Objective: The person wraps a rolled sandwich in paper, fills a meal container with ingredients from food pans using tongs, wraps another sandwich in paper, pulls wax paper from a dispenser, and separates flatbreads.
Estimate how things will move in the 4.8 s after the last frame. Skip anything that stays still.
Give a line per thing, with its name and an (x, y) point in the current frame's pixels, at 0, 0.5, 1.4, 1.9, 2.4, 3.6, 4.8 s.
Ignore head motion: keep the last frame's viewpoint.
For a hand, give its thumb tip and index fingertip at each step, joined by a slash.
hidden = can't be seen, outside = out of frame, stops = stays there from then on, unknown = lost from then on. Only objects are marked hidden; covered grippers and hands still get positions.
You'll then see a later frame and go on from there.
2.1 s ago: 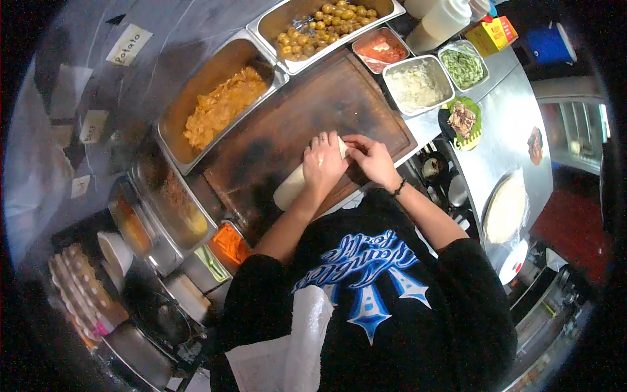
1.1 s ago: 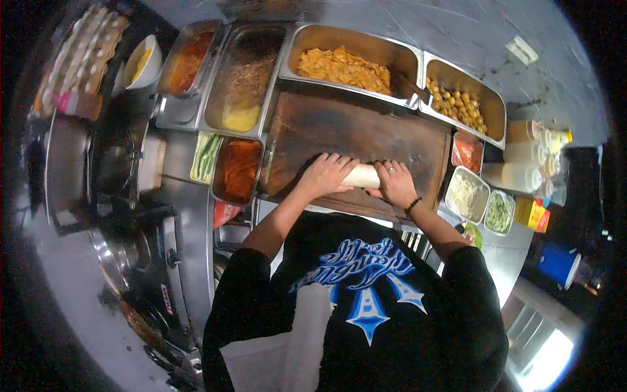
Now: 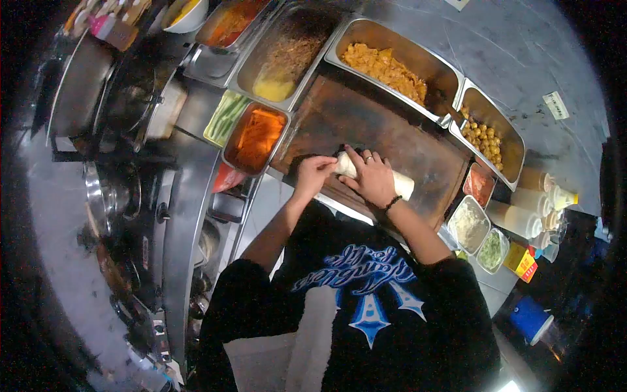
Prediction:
left hand: (338, 169)/(336, 163) (342, 170)/(331, 159) (342, 161)/(340, 158) (342, 170)/(339, 164) (357, 176)/(356, 143) (401, 188)/(411, 180) (398, 194)/(412, 179)
right hand: (345, 177)/(350, 147) (344, 175)/(341, 155) (345, 175)/(347, 152) (344, 174)/(347, 153) (358, 183)/(373, 150) (409, 190)/(411, 189) (408, 198)/(407, 197)

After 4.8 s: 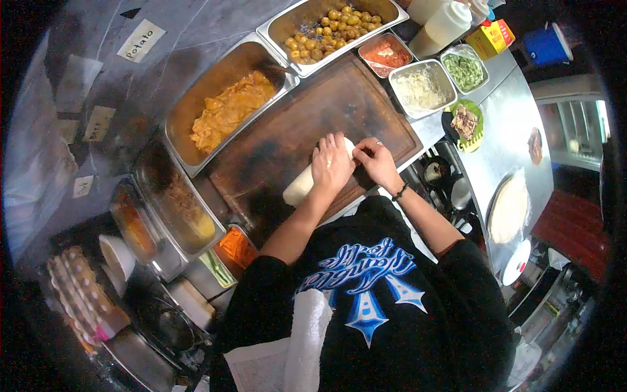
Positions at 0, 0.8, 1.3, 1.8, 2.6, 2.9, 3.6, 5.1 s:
left hand: (348, 157)/(339, 137) (343, 149)/(338, 139) (343, 148)/(338, 135) (353, 158)/(339, 135) (348, 154)/(339, 136) (347, 154)/(340, 136) (337, 178)/(306, 148) (289, 181)/(290, 183)
right hand: (357, 151)/(356, 149) (351, 147)/(352, 146) (346, 141)/(349, 142) (361, 143)/(359, 142) (355, 153)/(356, 151) (355, 149)/(357, 149) (360, 134)/(357, 118) (310, 199)/(275, 187)

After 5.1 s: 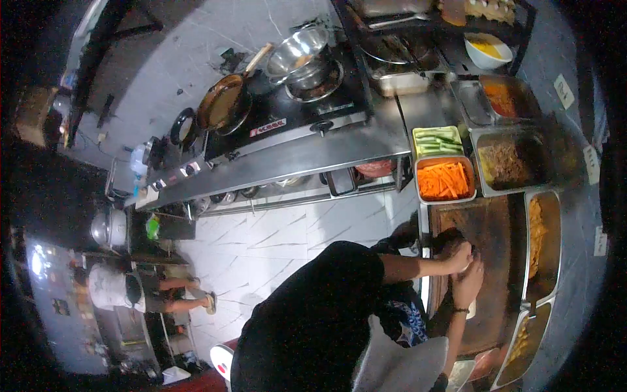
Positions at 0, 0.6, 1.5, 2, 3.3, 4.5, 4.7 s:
rolled flatbread sandwich: (470, 288) (468, 293) (467, 287) (466, 287) (465, 287) (421, 363) (383, 391)
left hand: (467, 258)/(464, 256) (468, 259)/(468, 254) (454, 255)/(462, 255) (457, 253)/(470, 248) (453, 285)/(474, 279) (425, 369)/(429, 367) outside
right hand: (452, 271)/(479, 253) (451, 269)/(476, 254) (455, 265)/(477, 253) (455, 266)/(476, 255) (455, 295)/(472, 297) (421, 376)/(419, 376) outside

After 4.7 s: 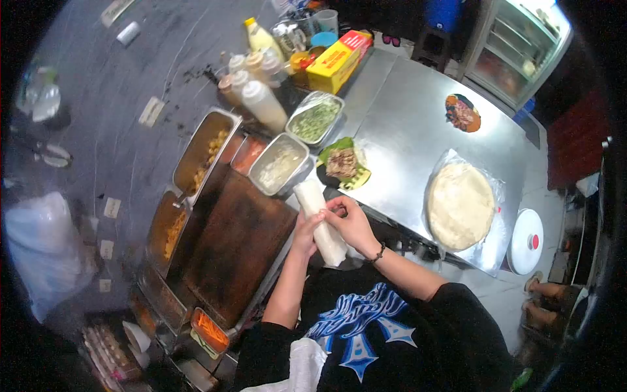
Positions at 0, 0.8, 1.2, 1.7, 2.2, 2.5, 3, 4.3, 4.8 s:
rolled flatbread sandwich: (320, 222) (403, 178) (412, 140) (412, 141) (399, 144) stops
left hand: (322, 214)/(318, 196) (412, 167)/(412, 168) (422, 154)/(414, 130) (417, 159)/(417, 129) (408, 173)/(406, 152) (422, 215)/(416, 195) (402, 241)/(396, 227) (361, 47)/(357, 48) (389, 49)/(388, 50)
right hand: (322, 213)/(329, 207) (417, 166)/(419, 172) (425, 183)/(430, 186) (439, 194)/(445, 197) (483, 208)/(496, 204) (484, 210)/(496, 205) (491, 208)/(495, 204) (401, 110)/(406, 105) (397, 53)/(395, 59)

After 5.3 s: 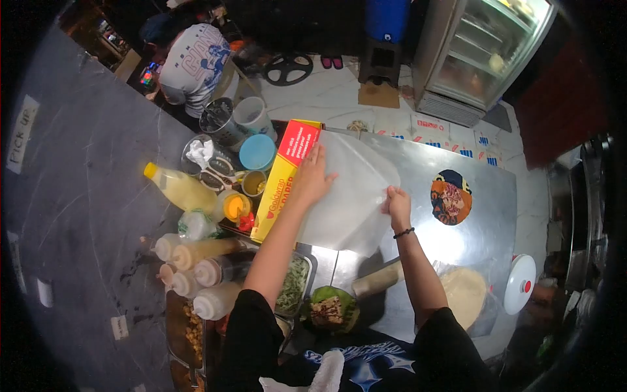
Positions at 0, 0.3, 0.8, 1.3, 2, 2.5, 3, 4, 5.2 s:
sheet of wax paper: (349, 194) (349, 194) (350, 199) (349, 201) (349, 204) (349, 204) (347, 204) (349, 206) (334, 203)
left hand: (334, 173)/(320, 146) (335, 163)/(320, 136) (336, 157)/(321, 131) unknown
right hand: (389, 186)/(383, 192) (389, 190)/(384, 194) (387, 195)/(383, 201) (382, 197)/(379, 203) (377, 199)/(376, 204) (378, 200)/(376, 206) (376, 199)/(374, 204) (377, 203)/(374, 207) (365, 219)/(365, 223)

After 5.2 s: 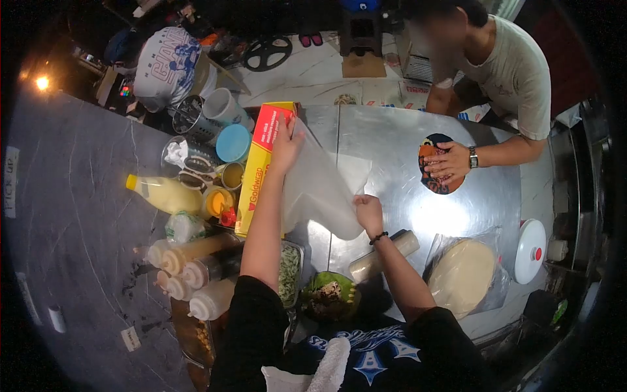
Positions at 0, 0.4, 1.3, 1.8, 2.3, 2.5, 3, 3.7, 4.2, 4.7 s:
sheet of wax paper: (320, 184) (319, 194) (332, 216) (354, 226) (408, 248) (397, 283) (304, 357) (229, 367) stops
yellow wax paper box: (264, 169) (266, 167) (269, 170) (272, 171) (269, 180) stops
left hand: (301, 132)/(283, 115) (278, 117)/(283, 110) (278, 118)/(283, 110) (282, 113)/(281, 106) (350, 254)/(341, 240) (357, 318)/(356, 309) (289, 370)/(290, 365) (235, 380)/(220, 380) (237, 371)/(221, 366) (235, 374)/(219, 371)
right hand: (355, 197)/(355, 201) (355, 206)/(353, 209) (375, 227)/(374, 227) (401, 236)/(401, 236) (450, 266)/(442, 273) (417, 309)/(413, 307) (343, 357)/(340, 352) (248, 357)/(247, 353) (236, 370)/(224, 358) (233, 371)/(221, 360)

